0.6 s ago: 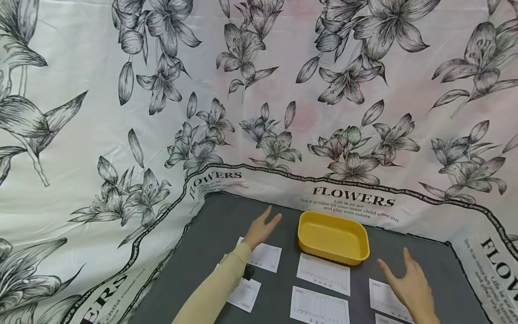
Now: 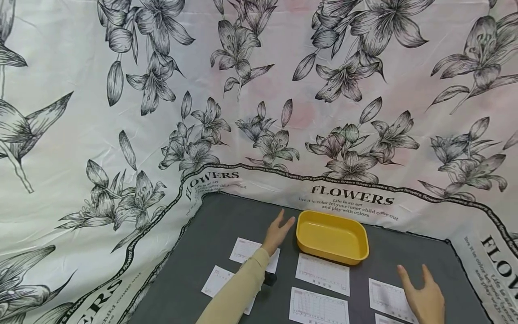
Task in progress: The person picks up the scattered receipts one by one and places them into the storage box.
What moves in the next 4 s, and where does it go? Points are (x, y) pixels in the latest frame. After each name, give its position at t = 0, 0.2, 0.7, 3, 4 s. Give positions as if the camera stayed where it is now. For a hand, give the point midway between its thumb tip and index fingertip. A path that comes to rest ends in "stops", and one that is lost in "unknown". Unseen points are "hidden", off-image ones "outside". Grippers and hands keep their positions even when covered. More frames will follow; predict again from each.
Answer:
white paper receipt: (392, 301) (392, 301) (392, 301) hidden (377, 250)
left hand: (291, 212) (294, 213) (300, 221) (302, 224) (303, 224)
right hand: (417, 265) (422, 271) (428, 297) unknown

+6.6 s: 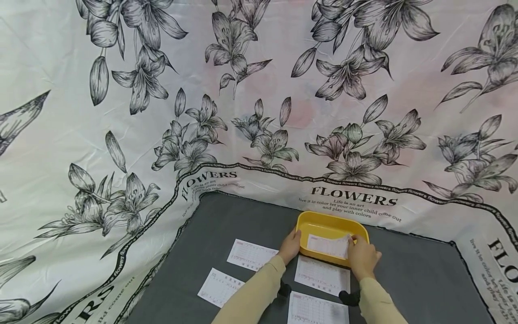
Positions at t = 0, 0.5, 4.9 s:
right hand: (354, 238) (357, 237) (447, 314)

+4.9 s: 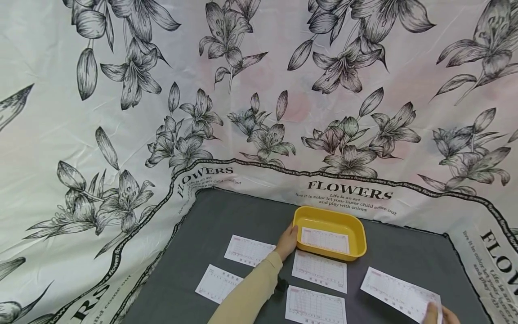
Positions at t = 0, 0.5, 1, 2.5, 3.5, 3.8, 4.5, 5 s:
white paper receipt: (401, 294) (379, 271) (366, 257) (334, 236) (327, 238) stops
right hand: (441, 305) (415, 273) (399, 256) (362, 229) (350, 234) (354, 233) (368, 245) (366, 257)

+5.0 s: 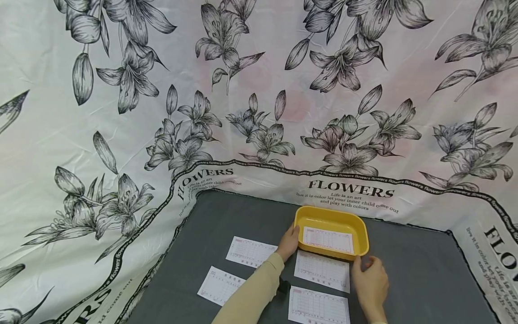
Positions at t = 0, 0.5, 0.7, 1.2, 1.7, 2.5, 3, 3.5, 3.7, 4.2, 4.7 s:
white paper receipt: (322, 271) (322, 271) (322, 271) (321, 269) (321, 269) (322, 270) (330, 268) (334, 261) (337, 251) (338, 237) (338, 237)
right hand: (368, 256) (351, 267) (347, 270) (344, 268) (342, 267) (350, 267) (362, 261) (369, 253) (371, 245) (371, 233) (368, 232)

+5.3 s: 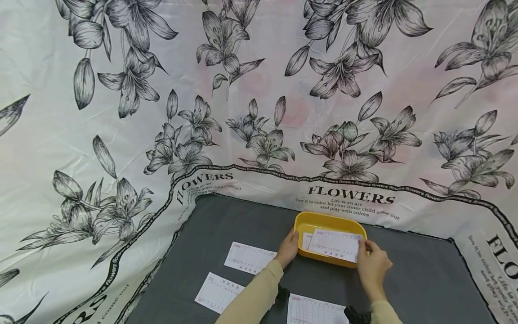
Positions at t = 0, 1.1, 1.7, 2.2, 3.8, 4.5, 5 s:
white paper receipt: (334, 245) (325, 247) (322, 246) (318, 240) stops
right hand: (364, 239) (354, 238) (356, 239) (359, 243) (348, 314) (343, 314) unknown

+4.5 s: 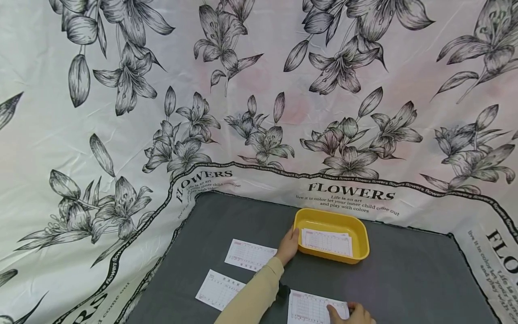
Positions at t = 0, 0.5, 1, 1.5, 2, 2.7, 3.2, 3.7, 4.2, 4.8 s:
white paper receipt: (317, 309) (318, 308) (318, 308) (327, 299) (334, 283) (337, 263) (340, 251) (335, 242) (332, 240) (326, 242)

